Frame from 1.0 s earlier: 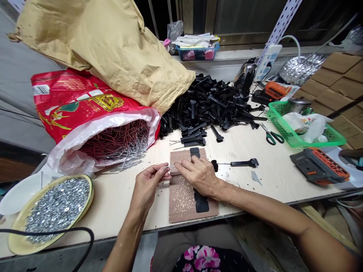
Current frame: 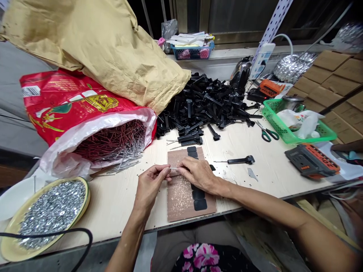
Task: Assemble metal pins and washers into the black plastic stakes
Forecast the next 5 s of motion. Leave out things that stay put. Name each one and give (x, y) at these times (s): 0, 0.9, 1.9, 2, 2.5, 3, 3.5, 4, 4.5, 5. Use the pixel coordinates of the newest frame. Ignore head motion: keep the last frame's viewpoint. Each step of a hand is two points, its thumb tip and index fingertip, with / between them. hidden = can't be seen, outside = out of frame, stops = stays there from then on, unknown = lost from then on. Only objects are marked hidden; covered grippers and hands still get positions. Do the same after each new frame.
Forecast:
black plastic stake with metal pin: (196, 168) (199, 168) (218, 149) (217, 146) (219, 167) (222, 144) (224, 160) (238, 158) stops
left hand: (170, 169)/(169, 168) (174, 170)/(173, 170) (180, 168)/(178, 159) (179, 170)/(179, 160) (178, 171)/(176, 159) (179, 170)/(175, 160) (181, 170)/(177, 160) (147, 178)/(147, 172) (138, 188)/(141, 183) (152, 182)/(154, 185)
right hand: (179, 169)/(181, 170) (181, 171)/(182, 170) (198, 151)/(199, 151) (199, 153)/(201, 153) (203, 172)/(206, 176) (205, 163)/(209, 170) (205, 168)/(206, 171) (190, 145)/(191, 146) (174, 140)/(176, 141) (182, 141)/(179, 141)

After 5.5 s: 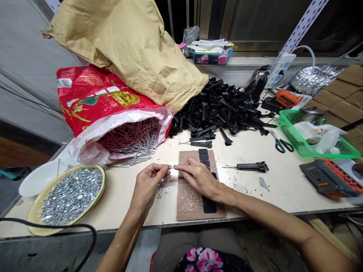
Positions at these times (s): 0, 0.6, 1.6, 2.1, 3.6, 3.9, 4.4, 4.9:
black plastic stake with metal pin: (196, 172) (196, 170) (211, 173) (209, 174) (226, 152) (225, 162) (227, 166) (227, 160)
left hand: (169, 168)/(167, 168) (174, 165)/(172, 164) (182, 168)/(181, 164) (183, 167)/(182, 165) (194, 174)/(193, 160) stops
right hand: (182, 172)/(173, 167) (185, 171)/(175, 166) (192, 169)/(191, 171) (192, 169)/(192, 170) (216, 159)/(215, 161) (217, 164)/(216, 168) (218, 165)/(217, 170) (215, 163)/(215, 167)

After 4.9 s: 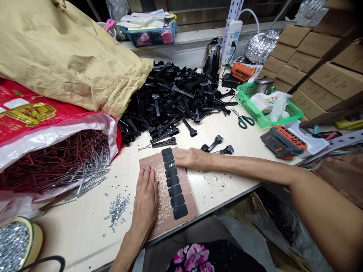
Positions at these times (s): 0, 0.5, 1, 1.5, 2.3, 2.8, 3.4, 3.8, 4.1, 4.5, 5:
black plastic stake with metal pin: (194, 156) (206, 148) (219, 148) stops
black plastic stake with metal pin: (164, 143) (164, 143) (162, 145) (170, 153) (165, 179) (169, 177) (177, 180) (180, 176) (183, 173) (183, 173) (191, 155)
left hand: (157, 183)/(155, 168) (157, 184)/(155, 169) (107, 215)/(109, 206) (125, 203)/(129, 201) (124, 188)/(123, 188) (131, 183)/(131, 182) (141, 181)/(139, 177) (146, 179)/(147, 174) (149, 180)/(150, 177) (151, 179)/(152, 175) (151, 173)/(154, 167)
right hand: (179, 165)/(181, 168) (175, 154)/(181, 152) (150, 148)/(151, 149) (151, 160)/(148, 158) (146, 187)/(137, 184) (152, 183)/(143, 179) (158, 181)/(151, 179) (161, 179)/(158, 177) (162, 178)/(163, 178) (161, 178)/(163, 177) (175, 158)/(176, 157)

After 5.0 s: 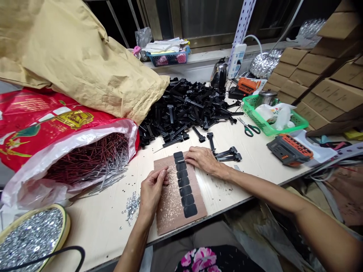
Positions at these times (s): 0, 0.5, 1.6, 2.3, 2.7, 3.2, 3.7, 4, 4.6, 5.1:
left hand: (166, 171)/(167, 167) (177, 161)/(178, 159) (179, 165)/(181, 159) (175, 169)/(173, 157) (175, 169)/(173, 158) (175, 169)/(173, 158) stops
right hand: (186, 160)/(187, 160) (186, 160)/(188, 159) (187, 160)/(189, 160) (193, 160)/(191, 164) (192, 161)/(191, 166) (192, 164)/(191, 166) (188, 154)/(189, 155) (192, 153)/(190, 153) (191, 167)/(192, 171) (194, 169)/(194, 173)

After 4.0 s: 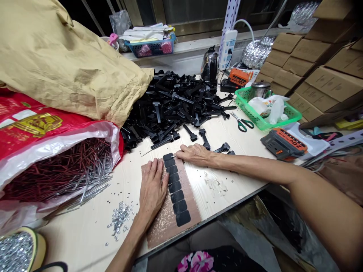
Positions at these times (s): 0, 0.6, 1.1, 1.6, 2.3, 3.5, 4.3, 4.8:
black plastic stake with metal pin: (194, 152) (193, 167) (197, 166) (201, 171) (194, 180) stops
left hand: (167, 174)/(163, 161) (167, 175)/(163, 161) (168, 175)/(163, 161) (161, 181)/(167, 174) (168, 182)/(168, 179) (158, 177)/(162, 174) (157, 182)/(163, 177) (160, 179)/(165, 175)
right hand: (183, 155)/(181, 155) (182, 171)/(183, 174) (186, 173)/(186, 176) (183, 176)/(189, 175) (181, 184)/(180, 184) (176, 180)/(176, 179) stops

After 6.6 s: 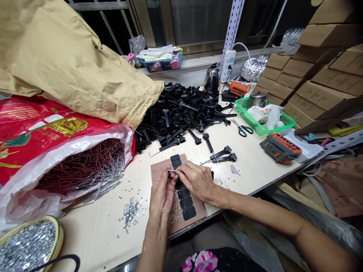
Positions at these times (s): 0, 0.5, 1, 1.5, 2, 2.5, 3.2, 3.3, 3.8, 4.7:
black plastic stake with metal pin: (194, 175) (195, 174) (195, 174) (194, 174) (193, 174) (194, 176) (200, 160) (201, 157) (197, 149) (200, 165)
left hand: (168, 168)/(170, 168) (169, 168)/(170, 168) (169, 169)/(169, 168) (170, 170)/(169, 169) (167, 172)/(168, 170) (166, 172)/(168, 170) (164, 171)/(167, 166) (165, 174)/(163, 166) (169, 180)/(164, 168) (169, 179)/(163, 169)
right hand: (179, 173)/(179, 172) (180, 172)/(179, 171) (178, 171)/(177, 172) (177, 173)/(177, 173) (177, 173)/(178, 174) (176, 174)/(177, 176) (186, 162)/(184, 162) (185, 158)/(185, 158) (188, 158)/(188, 162) (189, 174)/(191, 177)

